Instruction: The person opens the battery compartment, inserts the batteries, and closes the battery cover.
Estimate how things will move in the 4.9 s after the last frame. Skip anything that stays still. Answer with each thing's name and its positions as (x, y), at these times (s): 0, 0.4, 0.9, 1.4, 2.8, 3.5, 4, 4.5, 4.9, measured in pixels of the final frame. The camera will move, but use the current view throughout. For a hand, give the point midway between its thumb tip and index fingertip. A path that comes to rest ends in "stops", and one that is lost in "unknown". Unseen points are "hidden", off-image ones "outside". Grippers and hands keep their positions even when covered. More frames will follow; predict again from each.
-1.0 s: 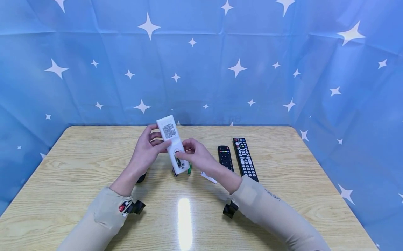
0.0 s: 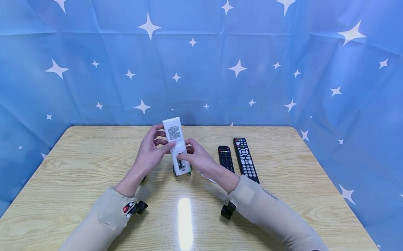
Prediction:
green battery: (190, 172) (190, 172) (190, 172) (190, 172) (191, 168) (189, 161) (187, 161) (183, 162) (184, 162)
left hand: (176, 135) (174, 132) (171, 134) (168, 134) stops
right hand: (183, 151) (182, 152) (182, 153) (188, 157) (195, 170) (193, 162) (190, 162) (186, 164) (186, 163)

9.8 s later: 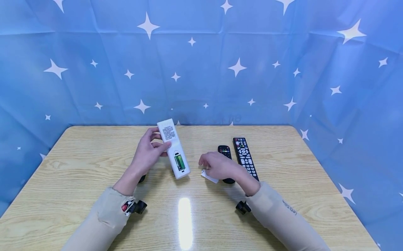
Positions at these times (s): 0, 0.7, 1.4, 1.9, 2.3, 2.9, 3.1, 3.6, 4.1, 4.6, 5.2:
white remote control: (173, 149) (173, 149) (174, 149) (174, 150) (174, 150) (176, 151) (177, 152) stops
white battery cover: (210, 176) (209, 176) (205, 177) (201, 174) (195, 171) (188, 166) (187, 166) stops
left hand: (171, 136) (171, 136) (172, 137) (172, 137) (172, 137) (174, 138) (175, 139) (177, 139) stops
right hand: (208, 169) (209, 173) (206, 172) (203, 168) (199, 165) (194, 160) (194, 160) (191, 163) (191, 162) (192, 158) (191, 155)

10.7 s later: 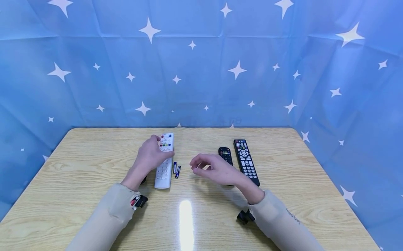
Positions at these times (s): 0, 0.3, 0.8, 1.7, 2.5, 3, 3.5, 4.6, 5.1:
rounded black remote control: (144, 179) (144, 179) (144, 179) (144, 179) (144, 179) (144, 165) (143, 165) (155, 157) (166, 155)
left hand: (171, 147) (171, 149) (173, 152) (165, 144) (153, 155) (155, 158) (152, 156) (163, 144) (174, 141)
right hand: (197, 169) (196, 170) (196, 171) (197, 172) (197, 175) (198, 175) (198, 176) (196, 177) (193, 177)

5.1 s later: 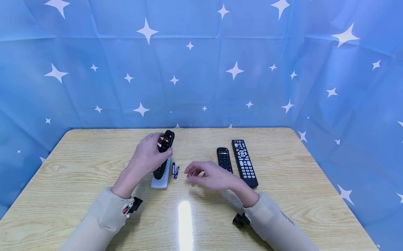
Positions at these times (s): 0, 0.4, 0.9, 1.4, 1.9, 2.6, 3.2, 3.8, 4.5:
rounded black remote control: (164, 155) (173, 154) (181, 154) (182, 149) stops
left hand: (172, 142) (181, 142) (185, 140) (184, 139) (181, 135) stops
right hand: (192, 177) (190, 173) (188, 168) (190, 164) (191, 160) (188, 160) (191, 162) (191, 162) (193, 158)

